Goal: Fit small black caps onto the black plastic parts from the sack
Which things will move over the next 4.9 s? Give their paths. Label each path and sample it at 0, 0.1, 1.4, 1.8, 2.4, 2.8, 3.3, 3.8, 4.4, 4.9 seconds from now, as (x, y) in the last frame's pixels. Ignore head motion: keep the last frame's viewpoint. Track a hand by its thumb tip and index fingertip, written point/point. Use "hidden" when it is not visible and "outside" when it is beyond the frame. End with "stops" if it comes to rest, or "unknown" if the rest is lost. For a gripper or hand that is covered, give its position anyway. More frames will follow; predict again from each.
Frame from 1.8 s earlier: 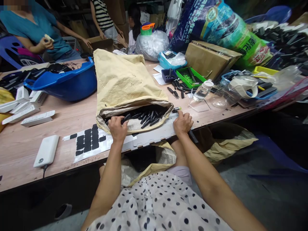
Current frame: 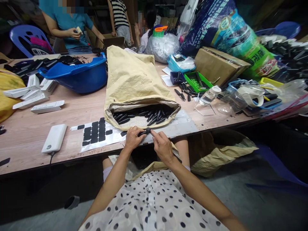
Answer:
small hammer: (159, 142) (162, 139) (188, 127) (188, 126) (187, 127) (188, 126) (188, 126) (188, 127) (167, 122) (158, 139)
black plastic pen-shaped part: hidden hidden hidden (123, 120) (144, 132) stops
left hand: (144, 135)/(145, 132) (143, 135)/(145, 132) (150, 152)/(149, 151) (124, 120)/(123, 118) (144, 133)/(146, 131) (144, 134)/(144, 130) (143, 134)/(142, 130) (144, 135)/(143, 132) stops
right hand: (155, 136)/(150, 129) (158, 134)/(154, 127) (184, 120)/(184, 115) (183, 119)/(184, 115) (183, 119)/(183, 114) (183, 120)/(184, 115) (184, 120)/(184, 115) (186, 123)/(186, 117) (162, 120)/(160, 113) (153, 136)/(148, 130)

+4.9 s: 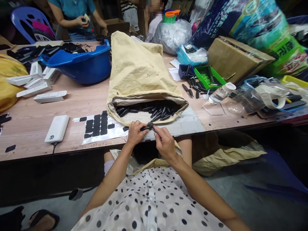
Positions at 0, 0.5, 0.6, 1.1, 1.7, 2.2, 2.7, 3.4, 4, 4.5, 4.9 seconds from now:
small hammer: (160, 137) (163, 135) (162, 138) (198, 123) (198, 127) (197, 126) (197, 127) (198, 127) (198, 127) (181, 130) (163, 134)
black plastic pen-shaped part: (146, 128) (147, 128) (147, 128) (147, 128) (151, 146) hidden hidden hidden hidden hidden hidden
black plastic pen-shaped part: hidden hidden hidden hidden hidden (154, 117) (147, 125) stops
left hand: (147, 130)/(147, 127) (147, 130)/(148, 126) (147, 130)/(148, 126) (146, 132)/(147, 126) (152, 144)/(150, 142) (154, 121)/(154, 117) (148, 126)/(148, 124) (144, 132)/(146, 127) (146, 131)/(147, 127) (145, 130)/(148, 126) (146, 130)/(148, 125)
right hand: (156, 133)/(151, 127) (159, 131)/(155, 125) (159, 132)/(154, 126) (194, 120)/(194, 113) (195, 119)/(196, 114) (194, 119)/(193, 114) (194, 119)/(194, 114) (194, 119)/(194, 114) (194, 120)/(194, 114) (178, 125)/(175, 119) (160, 131)/(156, 125)

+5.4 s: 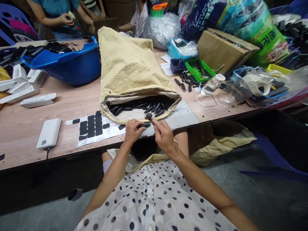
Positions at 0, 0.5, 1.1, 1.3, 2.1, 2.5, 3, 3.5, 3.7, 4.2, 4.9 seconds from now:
small hammer: (158, 130) (162, 130) (177, 123) (197, 113) (191, 113) stops
black plastic pen-shaped part: (143, 125) (143, 126) (143, 126) (144, 126) (146, 141) hidden hidden hidden hidden hidden hidden
left hand: (144, 127)/(144, 124) (143, 128)/(144, 124) (144, 128)/(144, 124) (144, 127)/(144, 124) (147, 139)/(146, 139) (146, 139)/(145, 140) (145, 140)/(145, 140) (145, 140)/(145, 140) (145, 140)/(145, 140) (145, 140)/(145, 140) (125, 112)/(125, 109)
right hand: (155, 126)/(149, 119) (158, 125)/(152, 119) (175, 119)/(171, 113) (195, 111)/(195, 105) (188, 106)/(188, 104) stops

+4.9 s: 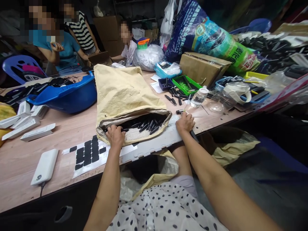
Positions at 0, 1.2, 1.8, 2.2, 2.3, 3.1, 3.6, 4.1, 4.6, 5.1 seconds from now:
small hammer: (186, 124) (187, 124) (183, 129) (156, 153) (155, 154) (187, 126) (186, 128) (186, 128) (185, 129) (191, 124)
black plastic pen-shaped part: (123, 130) (141, 144) (142, 143) (141, 142) (141, 142) (142, 143) (149, 163) hidden hidden hidden
black plastic pen-shaped part: hidden (122, 141) (122, 141) (122, 141) (122, 141) (122, 141) (122, 141) (122, 139) (141, 143) (141, 143)
left hand: (123, 131)/(123, 129) (143, 147)/(143, 142) (142, 144)/(142, 142) (142, 145)/(143, 142) (142, 144)/(143, 143) (141, 147)/(142, 142) (148, 163)/(148, 160) (119, 139)/(121, 136) (140, 144)/(141, 141) (140, 145)/(140, 142)
right hand: (182, 118)/(182, 115) (183, 118)/(182, 115) (181, 127)/(178, 120) (152, 151)/(144, 144) (153, 151)/(144, 144) (185, 125)/(183, 119) (182, 123)/(181, 119) (182, 122)/(180, 118) (182, 122)/(180, 118) (189, 124)/(189, 117)

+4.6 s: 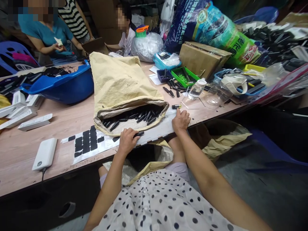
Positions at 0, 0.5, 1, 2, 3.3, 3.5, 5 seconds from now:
small hammer: (181, 121) (187, 116) (152, 140) (185, 118) (186, 121) (186, 120) (157, 136)
black plastic pen-shaped part: hidden hidden hidden hidden (121, 128) (137, 136) (139, 135)
left hand: (137, 135)/(138, 132) (137, 136)/(137, 133) (139, 136)/(139, 134) (139, 138)/(139, 134) (124, 128)/(122, 127) (138, 137)/(137, 134) (139, 137)/(139, 133)
right hand: (178, 114)/(177, 110) (185, 116)/(186, 110) (148, 139)/(143, 130) (182, 118)/(181, 110) (181, 116)/(181, 111) (182, 116)/(181, 110) (155, 133)/(150, 127)

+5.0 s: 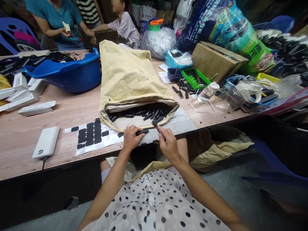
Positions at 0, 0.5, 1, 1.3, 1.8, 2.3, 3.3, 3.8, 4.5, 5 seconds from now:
small hammer: (163, 136) (190, 124) (188, 124) (188, 124) (187, 124) (186, 124) (177, 128) (153, 143) (180, 125) (188, 122)
black plastic pen-shaped part: hidden hidden hidden hidden hidden (127, 117) (140, 133) stops
left hand: (142, 134)/(142, 131) (141, 135)/(142, 132) (141, 135)/(142, 132) (142, 136)/(142, 132) (143, 137)/(143, 135) (127, 119)/(127, 117) (141, 135)/(141, 132) stops
right hand: (161, 133)/(156, 126) (188, 120)/(186, 114) (184, 119)/(184, 114) (184, 118)/(184, 113) (184, 118)/(183, 113) (183, 118)/(182, 113) (173, 125)/(172, 117) (151, 138)/(144, 131) (179, 122)/(176, 115) (185, 117)/(184, 112)

